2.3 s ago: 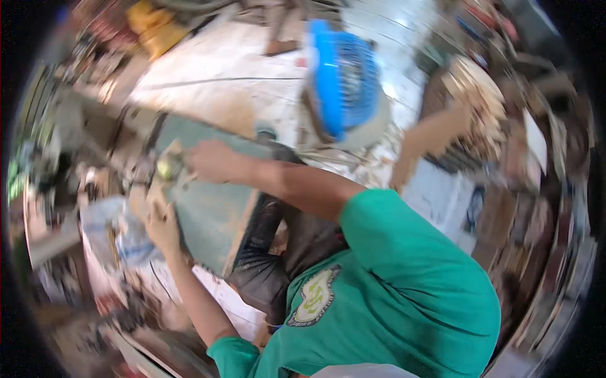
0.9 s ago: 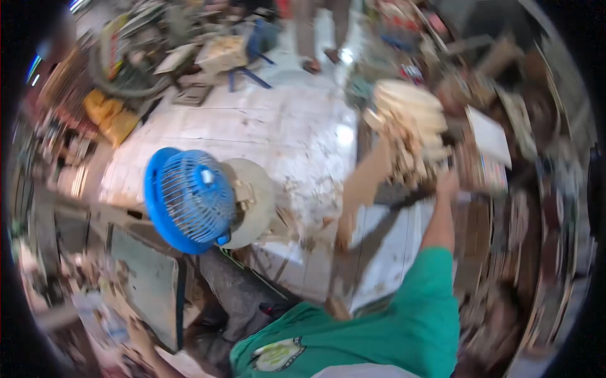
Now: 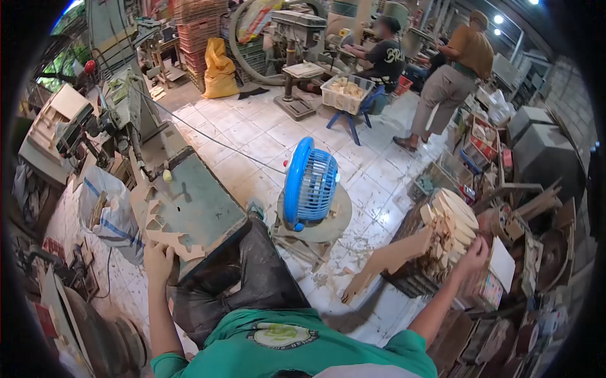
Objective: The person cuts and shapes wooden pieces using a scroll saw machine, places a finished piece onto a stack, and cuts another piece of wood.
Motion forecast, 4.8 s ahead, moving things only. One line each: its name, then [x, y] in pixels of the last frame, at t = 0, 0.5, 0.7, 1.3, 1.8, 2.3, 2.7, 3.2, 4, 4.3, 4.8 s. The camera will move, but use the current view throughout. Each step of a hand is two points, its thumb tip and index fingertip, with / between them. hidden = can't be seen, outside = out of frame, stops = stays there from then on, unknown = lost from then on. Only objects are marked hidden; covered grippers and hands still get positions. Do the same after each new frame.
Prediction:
irregular jagged wooden board: [176, 245] [183, 244] [180, 240] [188, 238] [188, 238] [193, 239] [188, 240] [191, 238] [187, 239] [180, 239] [162, 218]
small wooden offcut: [153, 223] [153, 223] [153, 223] [153, 223] [153, 223] [153, 223] [153, 223] [153, 223] [153, 223] [153, 223] [144, 253]
left hand: [170, 251]/[166, 250] [173, 249]/[165, 244] [179, 251]/[173, 249] [191, 251]/[173, 233] [186, 256]/[179, 239] [172, 249]/[166, 240] [171, 249]/[165, 239] [173, 250]/[167, 240] [162, 252]/[158, 239] [162, 253]/[153, 240] [149, 257]/[138, 247]
right hand: [479, 241]/[481, 238] [226, 244]/[221, 231] [197, 260]/[185, 238] [200, 259]/[193, 233] [203, 244]/[196, 234] [227, 244]/[234, 242] [201, 217]/[208, 219] [170, 237]/[165, 244] [200, 222]/[200, 209] [202, 237]/[194, 224] [182, 215]/[181, 210]

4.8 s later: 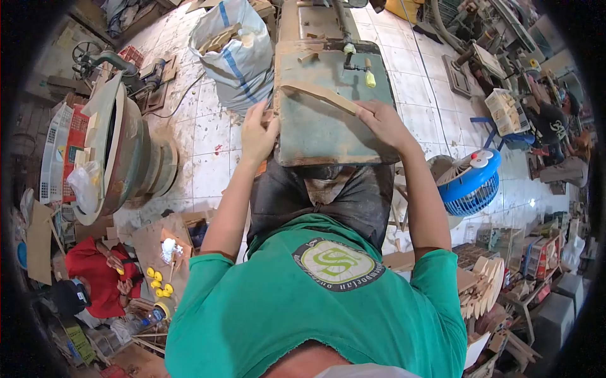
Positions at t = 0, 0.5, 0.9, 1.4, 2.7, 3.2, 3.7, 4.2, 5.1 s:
irregular jagged wooden board: [327, 97] [336, 124] [350, 120] [341, 140] [342, 137] [336, 137] [403, 139] [392, 146] [338, 134]
small wooden offcut: [271, 114] [310, 98] hidden hidden hidden hidden hidden hidden hidden
left hand: [274, 121]/[265, 104] [298, 100]/[299, 93] [250, 60]/[245, 57] [280, 58]/[277, 47] [307, 142]/[311, 127] [308, 140]/[301, 114] [371, 161]/[358, 127] [373, 150]/[372, 124] [329, 146]/[328, 122]
right hand: [357, 113]/[353, 105] [361, 147]/[361, 123] [366, 149]/[372, 124] [363, 167]/[367, 142] [333, 161]/[357, 125] [333, 161]/[334, 125] [386, 164]/[411, 140] [378, 166]/[402, 138] [336, 156]/[347, 123]

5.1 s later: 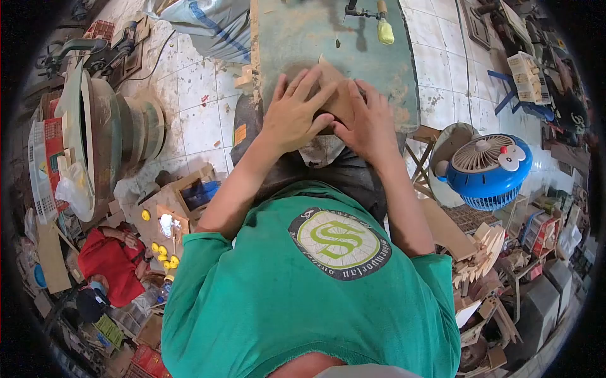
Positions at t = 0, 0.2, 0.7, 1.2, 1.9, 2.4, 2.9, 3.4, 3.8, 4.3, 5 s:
irregular jagged wooden board: [338, 96] [346, 103] [340, 98] [288, 106] [264, 114] [334, 101] [323, 106] [329, 99] [332, 95] [339, 63] [347, 58]
left hand: [326, 112]/[325, 82] [313, 93]/[298, 64] [326, 130]/[323, 97] [272, 127]/[287, 118] [251, 140]/[255, 122] [304, 130]/[318, 106] [296, 135]/[298, 108] [297, 108]/[305, 87] [302, 97]/[312, 81] [314, 60]/[319, 43] [312, 52]/[319, 39]
right hand: [336, 124]/[350, 82] [339, 126]/[358, 89] [377, 124]/[379, 110] [286, 183]/[284, 132] [308, 126]/[309, 92] [385, 101]/[385, 86] [337, 123]/[340, 100] [340, 118]/[360, 84] [341, 111]/[353, 81] [347, 82]/[359, 56] [364, 84]/[381, 64]

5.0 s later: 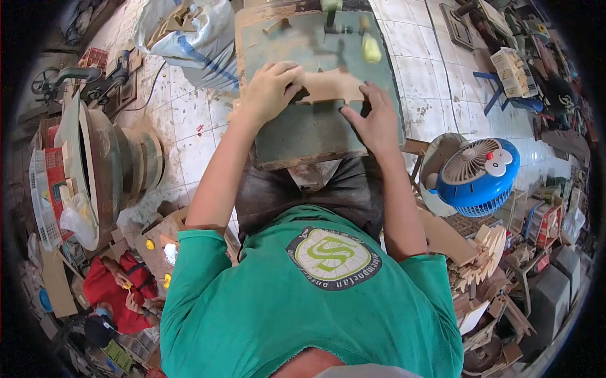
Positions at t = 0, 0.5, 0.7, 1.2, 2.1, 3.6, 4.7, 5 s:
irregular jagged wooden board: [329, 86] [328, 119] [327, 121] [327, 121] [341, 131] [324, 79] [321, 74] [321, 72]
left hand: [296, 83]/[301, 69] [304, 147]/[297, 128] [304, 149]/[297, 131] [303, 151]/[297, 133] [332, 178]/[344, 169] [294, 91]/[299, 79] [294, 90]/[299, 73] [292, 93]/[307, 59]
right hand: [347, 109]/[362, 87] [359, 127]/[370, 109] [348, 131]/[358, 112] [352, 129]/[363, 110] [344, 172]/[362, 136] [324, 99]/[333, 79] [328, 93]/[335, 73] [329, 92]/[335, 73]

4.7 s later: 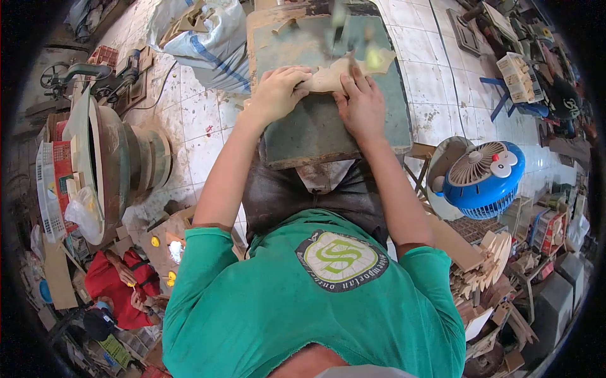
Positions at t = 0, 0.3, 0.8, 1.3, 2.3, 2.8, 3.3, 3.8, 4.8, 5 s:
irregular jagged wooden board: [330, 77] [331, 75] [330, 74] [330, 75] [335, 67] [335, 65] [333, 65] [334, 61] stops
left hand: [304, 92]/[310, 75] [302, 94]/[318, 61] [304, 96]/[323, 63] [302, 101]/[321, 66] [317, 109]/[319, 67] [320, 108]/[320, 66] [318, 105]/[322, 63] [317, 102]/[322, 62] [314, 97]/[319, 60] [322, 95]/[322, 58]
right hand: [337, 95]/[344, 75] [339, 94]/[344, 75] [340, 90]/[344, 71] [336, 93]/[341, 73] [332, 96]/[343, 69] [337, 96]/[342, 69] [337, 94]/[342, 67] [337, 92]/[342, 65] [322, 106]/[341, 68] [326, 105]/[341, 71]

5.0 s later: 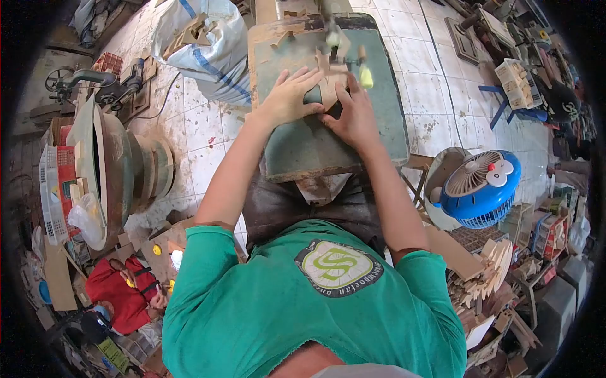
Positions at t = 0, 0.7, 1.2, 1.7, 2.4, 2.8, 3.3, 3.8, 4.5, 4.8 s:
irregular jagged wooden board: [331, 73] [325, 67] [318, 64] [310, 63] [319, 59] [328, 65] [336, 63] [335, 66] [334, 70] [335, 71]
left hand: [320, 109]/[320, 73] [328, 108]/[316, 74] [332, 105]/[313, 74] [340, 103]/[311, 78] [331, 103]/[316, 70] [328, 102]/[319, 66] [327, 102]/[324, 64] [328, 103]/[318, 75] [328, 105]/[323, 85] [324, 102]/[324, 81]
right hand: [324, 119]/[338, 86] [335, 117]/[337, 80] [339, 113]/[334, 77] [348, 107]/[329, 73] [339, 109]/[336, 78] [333, 110]/[336, 81] [329, 105]/[340, 79] [340, 104]/[342, 78] [340, 100]/[336, 84] [340, 96]/[341, 82]

